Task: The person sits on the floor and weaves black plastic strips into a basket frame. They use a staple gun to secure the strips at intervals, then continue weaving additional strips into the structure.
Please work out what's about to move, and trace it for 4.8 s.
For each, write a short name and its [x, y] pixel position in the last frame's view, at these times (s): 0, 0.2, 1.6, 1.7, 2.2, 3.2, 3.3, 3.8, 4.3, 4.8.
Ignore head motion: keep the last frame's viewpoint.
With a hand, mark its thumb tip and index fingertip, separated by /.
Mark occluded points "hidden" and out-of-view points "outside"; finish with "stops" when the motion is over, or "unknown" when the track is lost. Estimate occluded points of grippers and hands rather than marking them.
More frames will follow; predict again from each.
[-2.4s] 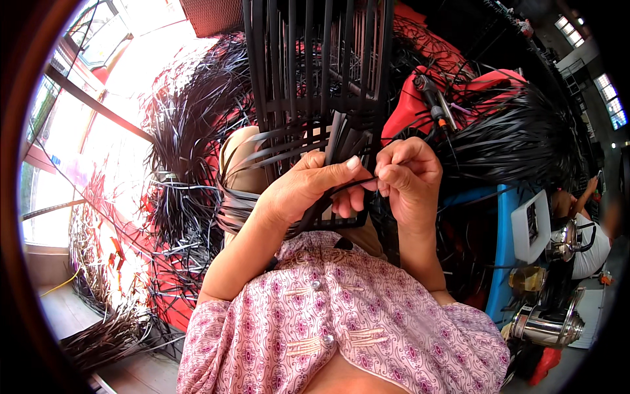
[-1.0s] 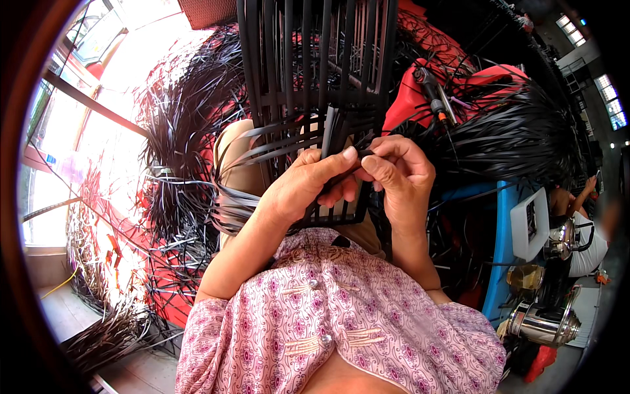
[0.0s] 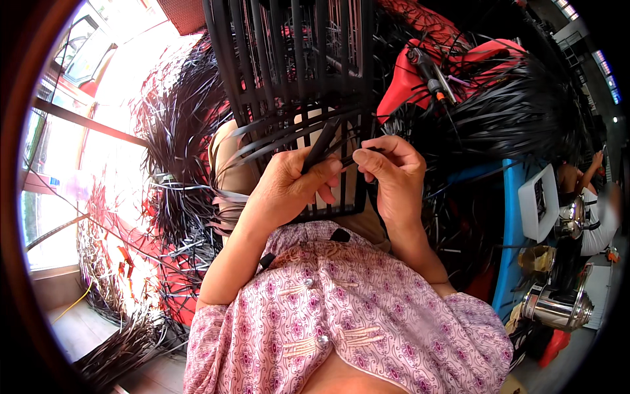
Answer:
black slatted basket frame: [300, 79] [298, 77] [302, 80] [302, 81] [304, 81] [304, 71] [304, 71] [313, 54] [314, 54] [314, 70]
bunch of black plastic strips: [320, 148] [319, 148] [298, 168] [309, 151] [331, 140] [323, 135] [323, 135] [323, 149] [326, 136] [329, 118]
gray pneumatic staple gun: [429, 74] [429, 74] [429, 74] [429, 74] [429, 74] [429, 74] [429, 74] [427, 68] [440, 58] [434, 163]
left hand: [337, 162]/[334, 174] [338, 163]/[337, 174] [311, 180]/[303, 179] [324, 164]/[310, 168] [339, 150]/[327, 155] [335, 142]/[325, 140] [334, 142]/[324, 141] [331, 154]/[330, 134] [332, 147]/[329, 124] [338, 128]/[327, 130]
right hand: [357, 153]/[364, 146] [355, 153]/[363, 146] [357, 161]/[365, 147] [360, 162]/[367, 149] [359, 163]/[365, 153] [389, 111]/[382, 109] [395, 101]/[389, 101] [421, 71]/[429, 68] [441, 67]/[451, 61] [440, 150]/[441, 126]

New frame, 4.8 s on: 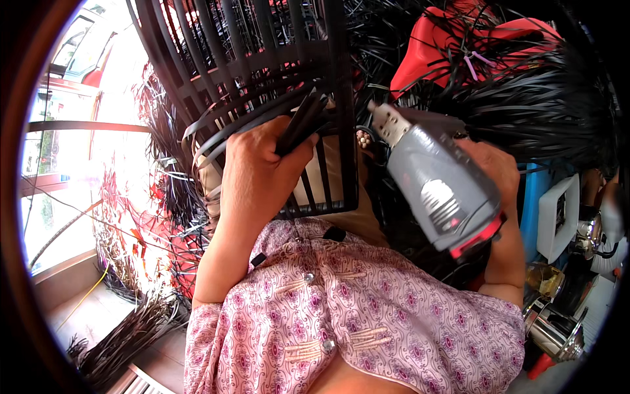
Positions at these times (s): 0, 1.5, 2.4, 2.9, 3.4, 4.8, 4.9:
black slatted basket frame: [266, 69] [256, 81] stops
bunch of black plastic strips: [300, 123] [305, 128] [310, 127] [311, 125] stops
gray pneumatic staple gun: [438, 182] [413, 205] [411, 205] [410, 205] [426, 205] [405, 206] [404, 207]
left hand: [310, 138]/[299, 138] [306, 145]/[300, 140] [308, 147]/[302, 133] [306, 144]/[299, 133] [309, 144]/[298, 133] [306, 150]/[298, 134] [305, 149]/[296, 133]
right hand: [449, 164]/[453, 135] [441, 207]/[430, 170] [438, 210]/[429, 168] [436, 208]/[431, 175] [443, 201]/[445, 176] [435, 211]/[427, 178] [436, 212]/[427, 179]

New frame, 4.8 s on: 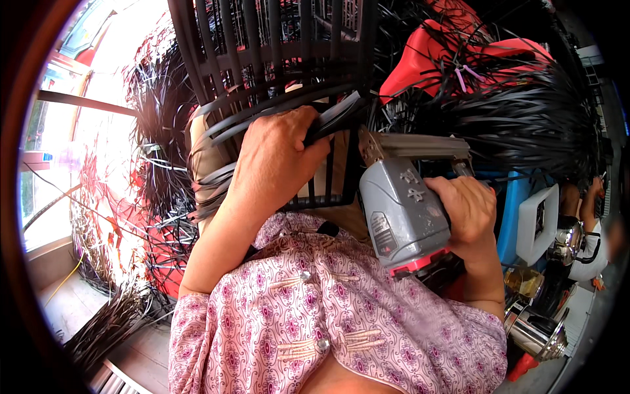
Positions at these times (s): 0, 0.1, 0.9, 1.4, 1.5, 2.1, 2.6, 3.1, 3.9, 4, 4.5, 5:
bunch of black plastic strips: [333, 118] [332, 119] [57, 234] [307, 140] [311, 140] [318, 146] [321, 138] [323, 140] [324, 145] [325, 145] [321, 134] [281, 172]
gray pneumatic staple gun: [407, 205] [406, 206] [439, 184] [425, 192] [426, 192] [432, 199] [408, 220] [403, 223] [395, 220] [395, 221] [394, 220] [457, 193]
left hand: [320, 143]/[312, 126] [319, 141]/[311, 124] [70, 221]/[144, 155] [340, 168]/[352, 168] [344, 165]/[353, 167] [349, 169]/[341, 159] [340, 147]/[326, 141] [339, 148]/[326, 142] [335, 153]/[323, 146] [336, 153]/[323, 145] [338, 143]/[326, 136] [292, 150]/[299, 138]
right hand: [434, 211]/[431, 179] [435, 212]/[431, 180] [428, 208]/[440, 200] [419, 217]/[430, 209] [418, 217]/[430, 209] [415, 226]/[436, 211] [410, 234]/[426, 200] [414, 229]/[422, 202] [405, 229]/[418, 201] [406, 228]/[418, 201] [403, 226]/[419, 201] [434, 216]/[458, 201]

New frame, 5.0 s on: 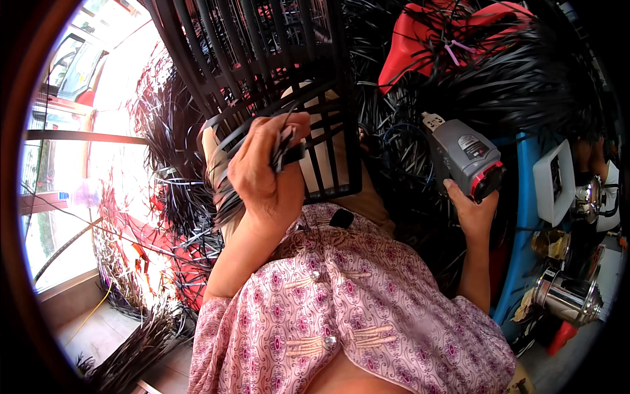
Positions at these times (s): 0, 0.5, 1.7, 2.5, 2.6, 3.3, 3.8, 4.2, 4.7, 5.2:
black slatted basket frame: [266, 61] [266, 61] [269, 69] [271, 68] [270, 69] [270, 64] [279, 71] stops
bunch of black plastic strips: [285, 150] [318, 145] [330, 131] [332, 132] [332, 132] [331, 122] [229, 146] [279, 125] [326, 138] [315, 138]
gray pneumatic staple gun: [465, 158] [452, 163] [406, 192] [404, 190] [403, 190] [392, 189] [446, 173] [441, 175] [442, 181] [416, 203]
left hand: [292, 129]/[296, 117] [342, 150]/[338, 152] [338, 139]/[328, 143] [337, 144]/[326, 140] [337, 143]/[327, 140] [338, 132]/[326, 137] [279, 139]/[305, 134] [273, 119]/[312, 129] [348, 161]/[346, 155] [333, 148]/[327, 141]
right hand: [446, 183]/[468, 166] [439, 190]/[453, 172] [415, 202]/[422, 171] [408, 210]/[421, 167] [408, 210]/[421, 166] [409, 195]/[414, 172] [432, 198]/[447, 181] [429, 201]/[443, 191] [429, 208]/[449, 190] [427, 210]/[434, 186]

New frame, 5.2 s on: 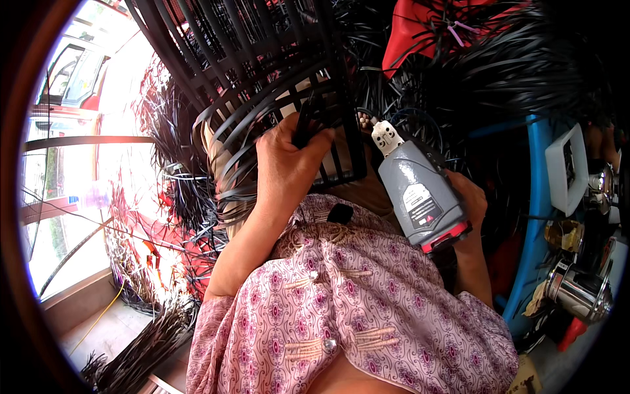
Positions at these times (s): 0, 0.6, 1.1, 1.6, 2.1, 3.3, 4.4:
bunch of black plastic strips: [307, 123] [308, 122] [312, 122] [312, 122] [312, 121] [264, 124] [332, 119]
gray pneumatic staple gun: [419, 189] [400, 182] [398, 180] [398, 180] [397, 179] [451, 167] [399, 187]
left hand: [326, 132]/[320, 126] [326, 127]/[316, 126] [327, 127]/[316, 132] [328, 127]/[315, 130] [328, 126]/[315, 129] [279, 121]/[272, 124] [341, 127]/[325, 132]
right hand: [431, 197]/[438, 171] [416, 191]/[422, 163] [415, 190]/[421, 164] [417, 189]/[422, 162] [417, 189]/[421, 160] [434, 192]/[455, 174] [413, 193]/[419, 166]

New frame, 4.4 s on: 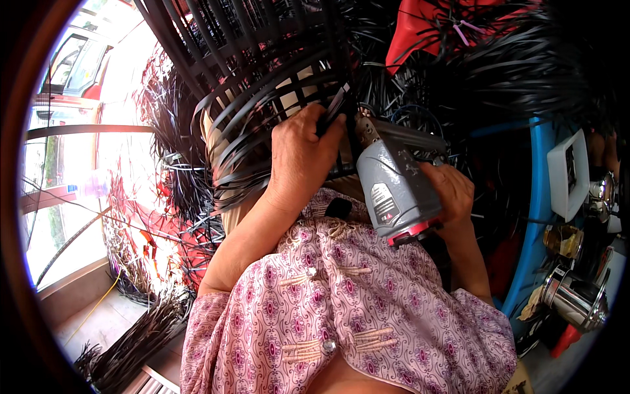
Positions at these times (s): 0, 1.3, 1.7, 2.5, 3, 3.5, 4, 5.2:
black slatted basket frame: [261, 51] [262, 50] [261, 47] outside outside outside [205, 44] [216, 47]
bunch of black plastic strips: [332, 110] [338, 113] [338, 110] [331, 124] [332, 107] [312, 95] [262, 105] [247, 112]
gray pneumatic staple gun: [398, 182] [395, 181] [394, 177] [442, 10] [441, 24] stops
left hand: [341, 119]/[325, 124] [342, 124]/[327, 124] [345, 116]/[326, 122] [322, 135]/[327, 115] [319, 119]/[326, 100] [304, 112]/[303, 98] [272, 117]/[270, 122] [266, 113]/[273, 115]
right hand: [412, 189]/[419, 162] [412, 188]/[418, 160] [414, 188]/[417, 159] [434, 25]/[444, 21] [391, 25]/[398, 24] [334, 108]/[323, 120] [320, 119]/[305, 109] [334, 144]/[320, 146]

